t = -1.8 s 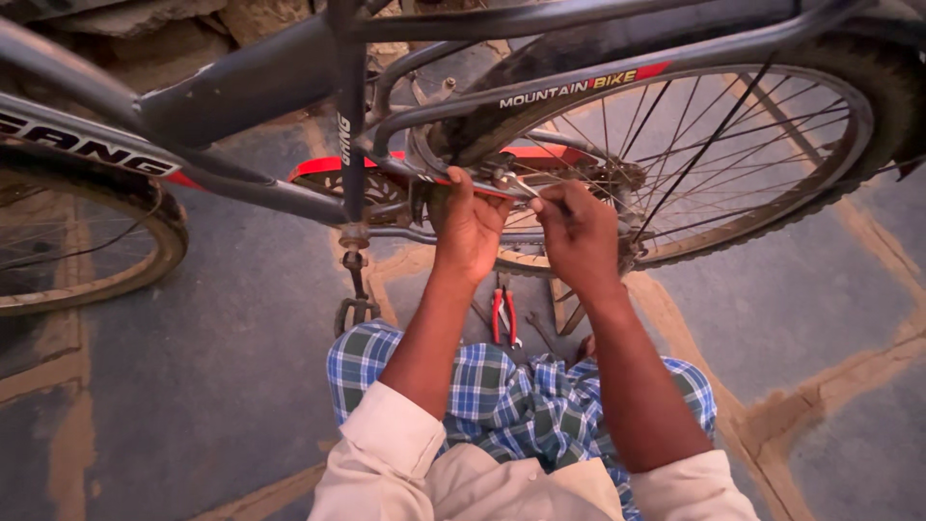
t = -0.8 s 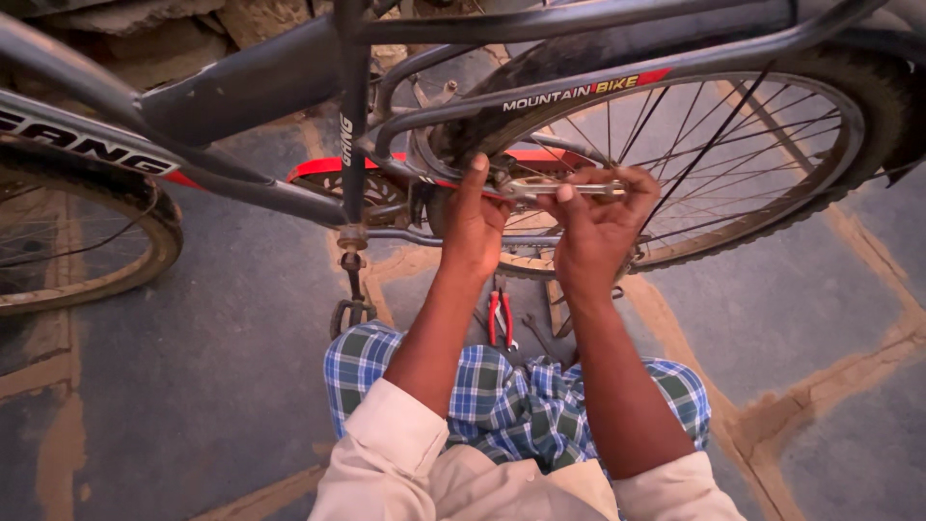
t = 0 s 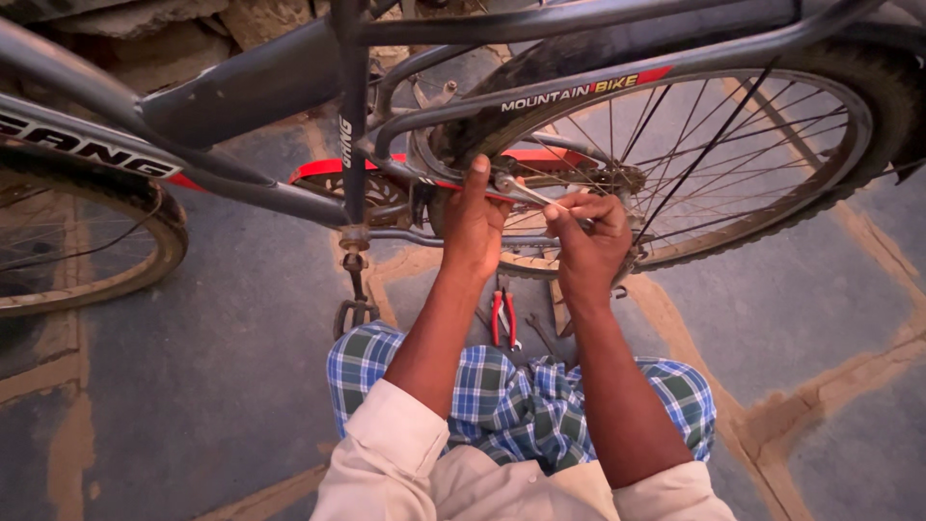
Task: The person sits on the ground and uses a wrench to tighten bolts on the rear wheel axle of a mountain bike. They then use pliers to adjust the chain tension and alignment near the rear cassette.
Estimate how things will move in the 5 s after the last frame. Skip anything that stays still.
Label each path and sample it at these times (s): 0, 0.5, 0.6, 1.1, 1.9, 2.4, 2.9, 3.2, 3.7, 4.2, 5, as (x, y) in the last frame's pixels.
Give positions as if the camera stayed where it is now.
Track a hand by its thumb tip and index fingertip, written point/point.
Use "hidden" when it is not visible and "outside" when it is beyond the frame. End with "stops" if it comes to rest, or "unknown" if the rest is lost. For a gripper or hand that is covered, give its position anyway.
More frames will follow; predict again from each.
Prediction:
small silver open-ended wrench: (544, 201) (539, 193) (536, 189) (530, 178) (536, 221) (539, 250) (495, 238) (502, 231) (520, 195) (546, 175) (532, 198)
left hand: (478, 163)/(494, 158) (480, 163)/(491, 158) (480, 164)/(491, 159) (478, 162)/(485, 154) (476, 159)/(487, 158) (451, 186)/(489, 169) (440, 187)/(479, 171) (438, 190)/(471, 181) (433, 178)/(498, 162) (455, 175)/(474, 163) (464, 168)/(487, 159)
right hand: (554, 208)/(580, 217) (546, 197)/(553, 185) (547, 194)/(554, 188) (539, 196)/(521, 166) (553, 168)/(531, 154) (509, 193)/(524, 185) (494, 198)/(501, 176) (496, 183)/(507, 173) (520, 183)/(512, 148) (518, 164)/(518, 145) (523, 163)/(503, 132)

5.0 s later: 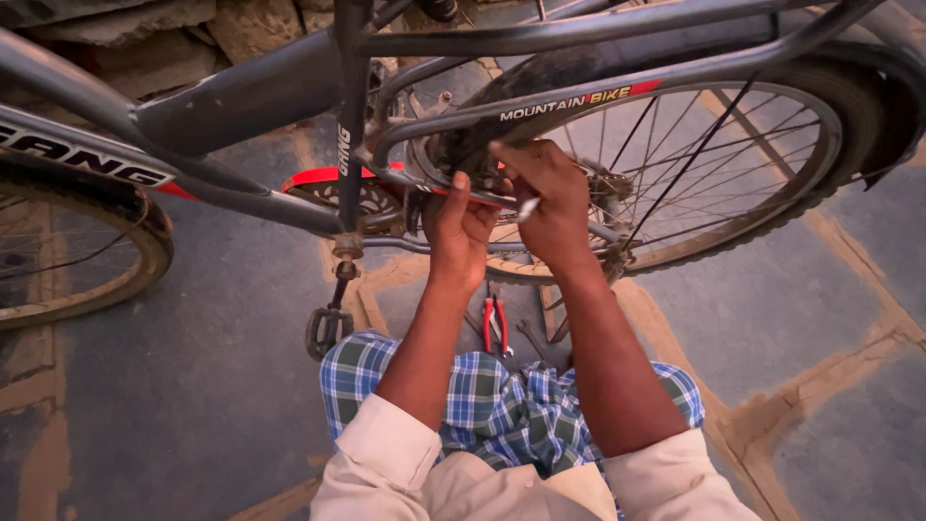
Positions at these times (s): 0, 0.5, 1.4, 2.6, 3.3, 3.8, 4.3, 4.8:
small silver open-ended wrench: (528, 207) (559, 207) (494, 199) (495, 223) (496, 238) (498, 242) (501, 239) (517, 160)
left hand: (460, 178)/(481, 169) (471, 176)/(484, 167) (418, 206)/(470, 181) (407, 222)/(451, 180) (408, 220)/(452, 179) (412, 220)/(452, 181) (415, 214)/(458, 175) (420, 211)/(455, 178)
right hand: (519, 173)/(500, 143) (523, 177)/(521, 153) (488, 208)/(484, 153) (480, 189)/(493, 179) (487, 196)/(495, 182) (486, 194)/(497, 184) (491, 195)/(498, 181) (488, 162)/(506, 169)

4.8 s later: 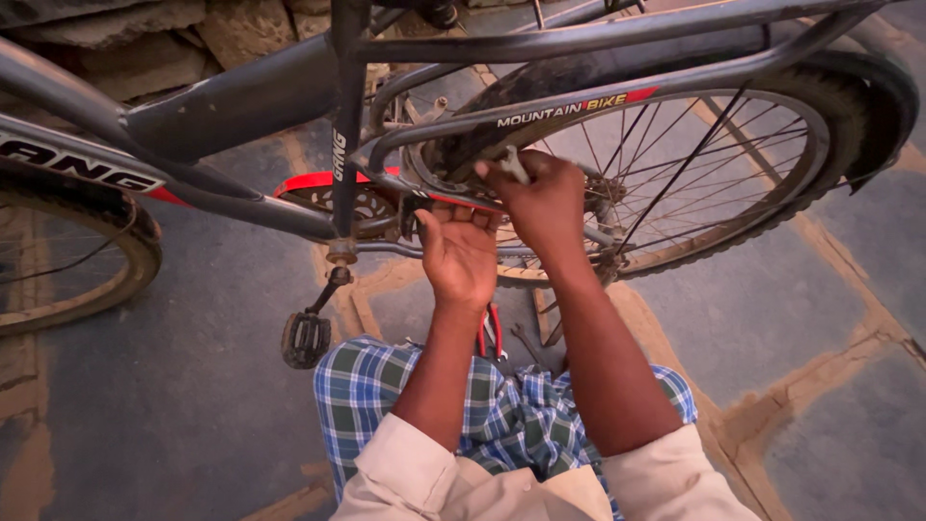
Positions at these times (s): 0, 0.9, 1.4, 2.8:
small silver open-ended wrench: (515, 166) (572, 197) (548, 192) (524, 224)
left hand: (417, 217)/(453, 184) (476, 196)/(475, 178) (481, 201)/(478, 187) (479, 191)/(477, 172)
right hand: (486, 168)/(504, 176) (530, 178)/(533, 166) (515, 180)/(520, 156) (519, 204)/(515, 183)

